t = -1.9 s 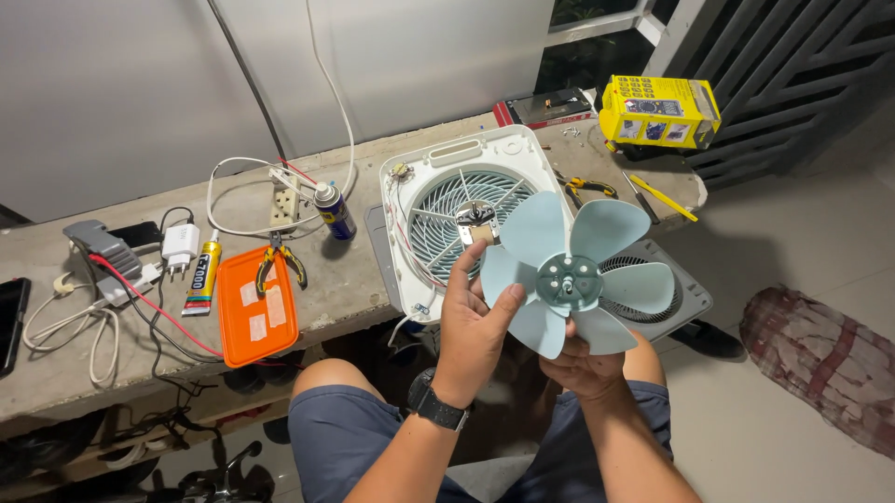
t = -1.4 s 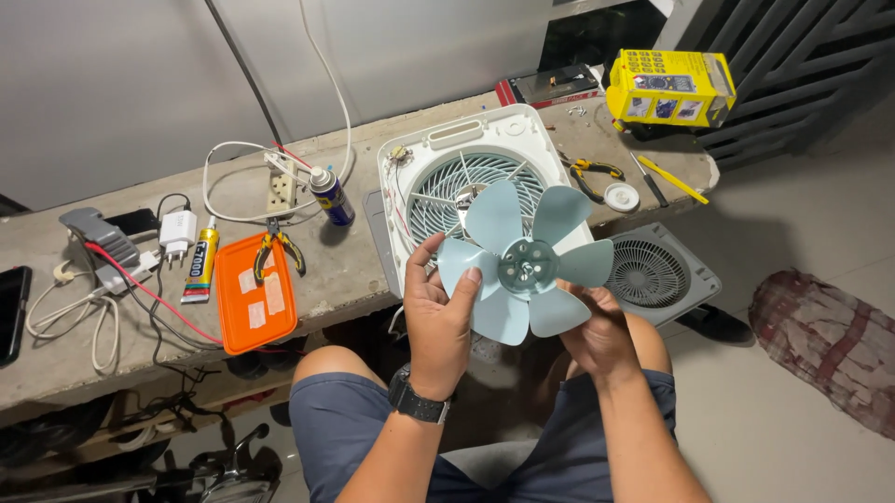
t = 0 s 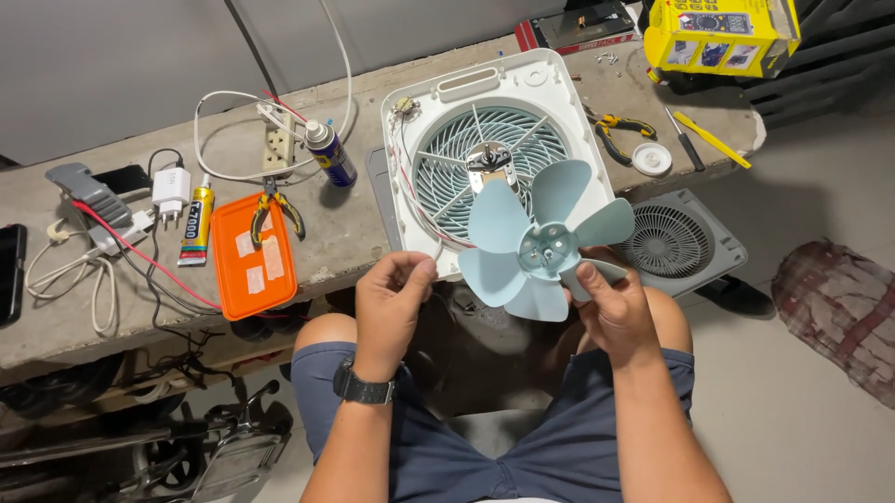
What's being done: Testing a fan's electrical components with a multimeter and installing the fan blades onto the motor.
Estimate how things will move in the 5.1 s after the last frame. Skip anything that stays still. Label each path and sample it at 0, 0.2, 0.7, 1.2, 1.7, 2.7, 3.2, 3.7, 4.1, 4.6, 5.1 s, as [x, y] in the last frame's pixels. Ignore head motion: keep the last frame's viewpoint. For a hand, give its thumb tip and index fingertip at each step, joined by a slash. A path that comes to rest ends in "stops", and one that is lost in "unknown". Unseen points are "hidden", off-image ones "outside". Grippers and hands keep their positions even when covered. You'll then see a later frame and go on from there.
light blue fan blade: [547, 251] [537, 250] [526, 256] [514, 263] [540, 280] [551, 293] [549, 299] [563, 292] [560, 290] [556, 292] [548, 298]
left hand: [433, 262]/[432, 263] [440, 272]/[442, 299] [523, 276]/[511, 256] [510, 273]/[508, 259] [530, 294]/[531, 278] [538, 304]/[543, 284] [542, 310]/[544, 297] [533, 307]/[535, 293] [526, 299]/[528, 281] [534, 305]/[538, 287] [528, 303]/[537, 291]
right hand: [584, 262]/[577, 265] [574, 262]/[568, 267] [559, 265]/[547, 268] [641, 323]/[543, 271] [551, 286]/[542, 281] [556, 321]/[555, 275] [571, 346]/[565, 272] [573, 307]/[568, 298] [573, 313]/[579, 293] [561, 317]/[572, 273] [564, 333]/[561, 268]

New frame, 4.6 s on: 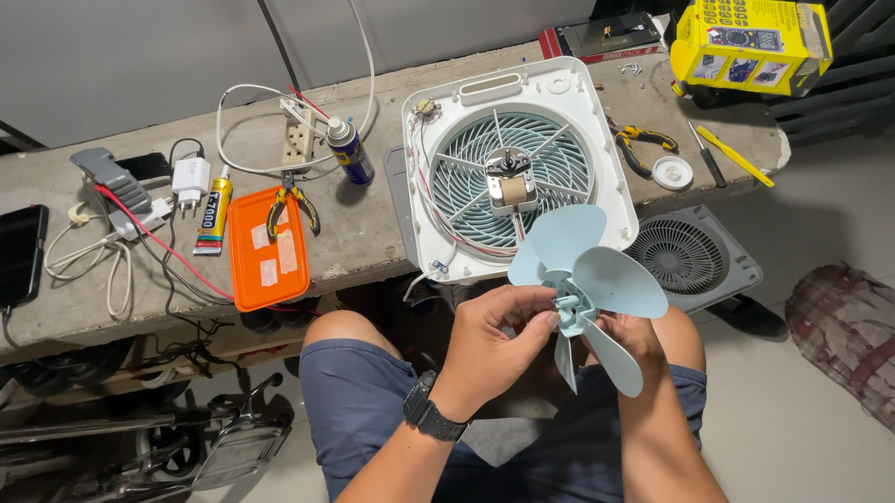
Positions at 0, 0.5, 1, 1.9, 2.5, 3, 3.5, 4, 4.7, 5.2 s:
light blue fan blade: [573, 300] [565, 306] [563, 307] [587, 301] [593, 299] [593, 297] [606, 283] [602, 131] [541, 109] [523, 135]
left hand: [552, 312]/[557, 293] [546, 309]/[556, 298] [547, 315]/[552, 305] [580, 321]/[571, 292] [587, 312]/[573, 301] [597, 319]/[575, 284] [510, 276]/[500, 301] [402, 209]/[388, 199] [437, 249]/[419, 237] [445, 240]/[425, 219]
right hand: [575, 326]/[589, 282] [580, 342]/[579, 276] [576, 343]/[571, 277] [576, 290]/[568, 267] [599, 296]/[592, 280] [628, 298]/[621, 284] [642, 239]/[634, 227] [621, 157]/[611, 122] [560, 102]/[543, 89] [539, 119]/[529, 97]

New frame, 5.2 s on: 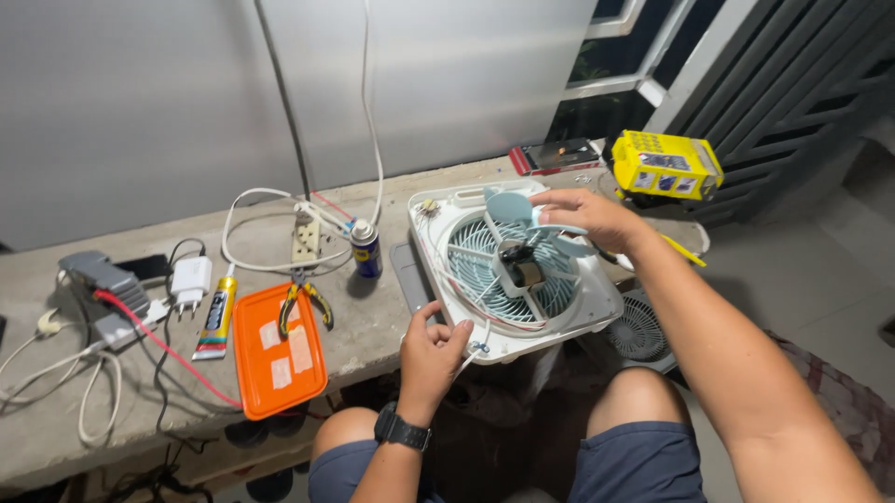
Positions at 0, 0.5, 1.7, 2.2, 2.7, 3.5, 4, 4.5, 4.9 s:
light blue fan blade: [524, 231] [528, 236] [529, 245] [529, 242] [530, 240] [527, 251] stops
left hand: [467, 323]/[440, 305] [467, 322]/[443, 302] [464, 325]/[441, 312] [464, 329]/[441, 314] [462, 327]/[440, 312] [457, 332]/[432, 304] stops
right hand: [540, 218]/[525, 200] [535, 226]/[517, 212] [532, 261]/[517, 230] [532, 261]/[518, 233] [529, 262]/[515, 234] [520, 247]/[509, 233] [538, 257]/[519, 233] [541, 258]/[528, 232] [536, 272]/[521, 235]

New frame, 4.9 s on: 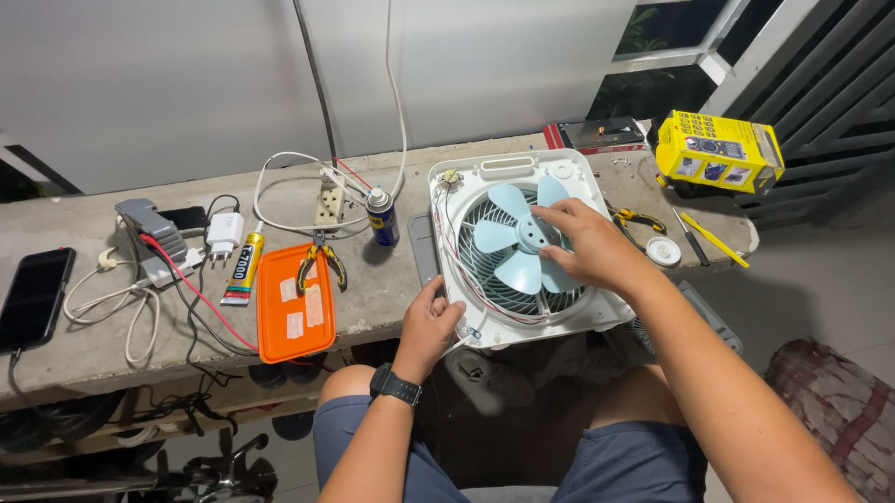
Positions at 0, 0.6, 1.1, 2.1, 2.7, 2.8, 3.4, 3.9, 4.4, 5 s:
white fan power cord with plug: [453, 348] [453, 348] [453, 348] [453, 348] [420, 366] [421, 370] [401, 395] [424, 405] [425, 365] [327, 341]
left hand: [456, 307]/[441, 280] [456, 308]/[442, 282] [459, 308]/[443, 281] [456, 303]/[436, 280] [412, 354]/[409, 378] [407, 361]/[409, 364] [403, 381]/[414, 386] [354, 374]/[400, 347] [520, 426]/[530, 434] [402, 419]/[407, 460]
right hand: [544, 252]/[534, 213] [532, 205]/[519, 210] [521, 205]/[504, 226] [525, 260]/[509, 239] [430, 411]/[427, 366] [421, 390]/[419, 362] [422, 425]/[411, 372] [494, 434]/[500, 437] [474, 403]/[461, 378] [537, 350]/[519, 325]

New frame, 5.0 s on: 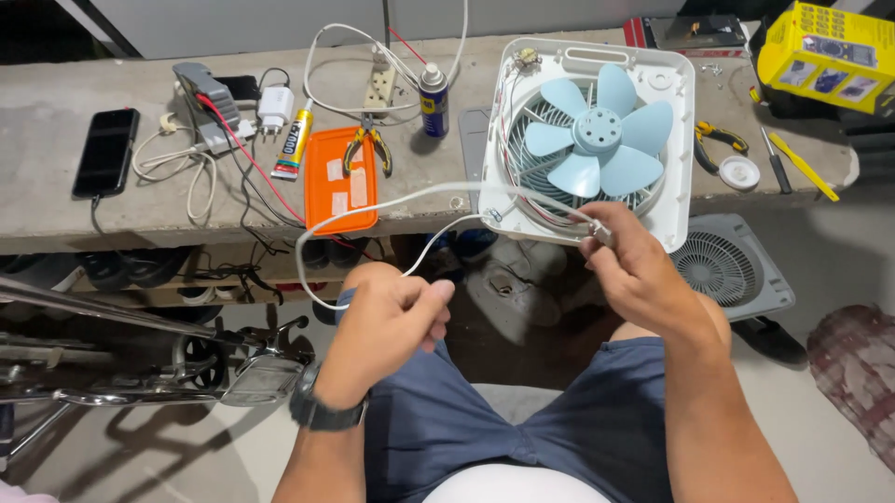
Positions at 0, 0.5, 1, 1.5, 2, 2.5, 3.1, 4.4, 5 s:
white box fan housing with motor: [589, 147] [589, 147] [589, 147] [589, 147] [589, 147] [589, 147] [589, 147] [581, 132] [567, 115]
white fan power cord with plug: [378, 208] [515, 193] [370, 251] [283, 273] [341, 225] [403, 214] [406, 224] [433, 207] [441, 185]
left hand: [446, 284]/[446, 322] [486, 215]/[484, 146] [383, 152]/[388, 127] [242, 104]/[254, 115] [358, 58]/[352, 70] [377, 70]/[359, 79] [378, 71]/[362, 77] [385, 79]/[368, 82] [385, 82]/[369, 87]
right hand: [588, 244]/[573, 218] [566, 164]/[565, 131] [454, 206]/[457, 129] [477, 312]/[466, 300] [479, 315]/[475, 301] [493, 318]/[491, 303] [601, 246]/[595, 234] [618, 198]/[613, 198] [599, 174]/[603, 181]

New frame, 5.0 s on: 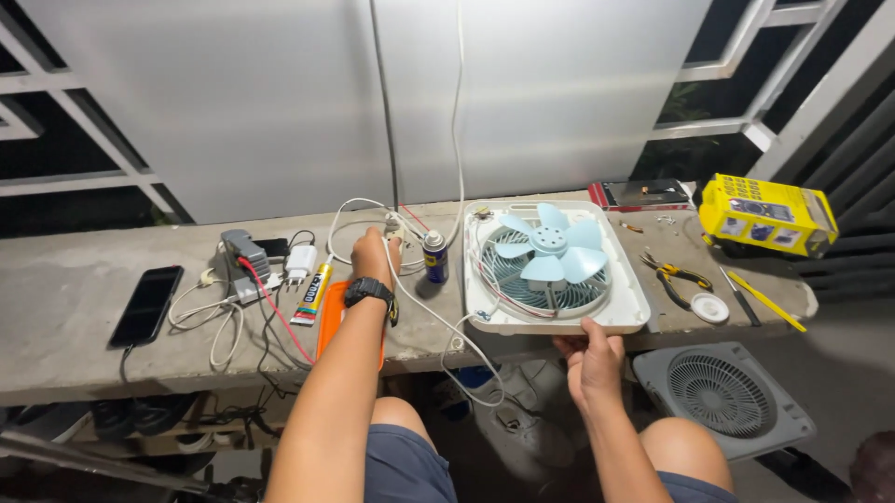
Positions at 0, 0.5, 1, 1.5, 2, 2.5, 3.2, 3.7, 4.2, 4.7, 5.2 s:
white fan power cord with plug: [445, 321] [439, 323] [440, 322] [443, 327] [443, 326] [439, 325] [435, 323] [434, 323] [431, 325] stops

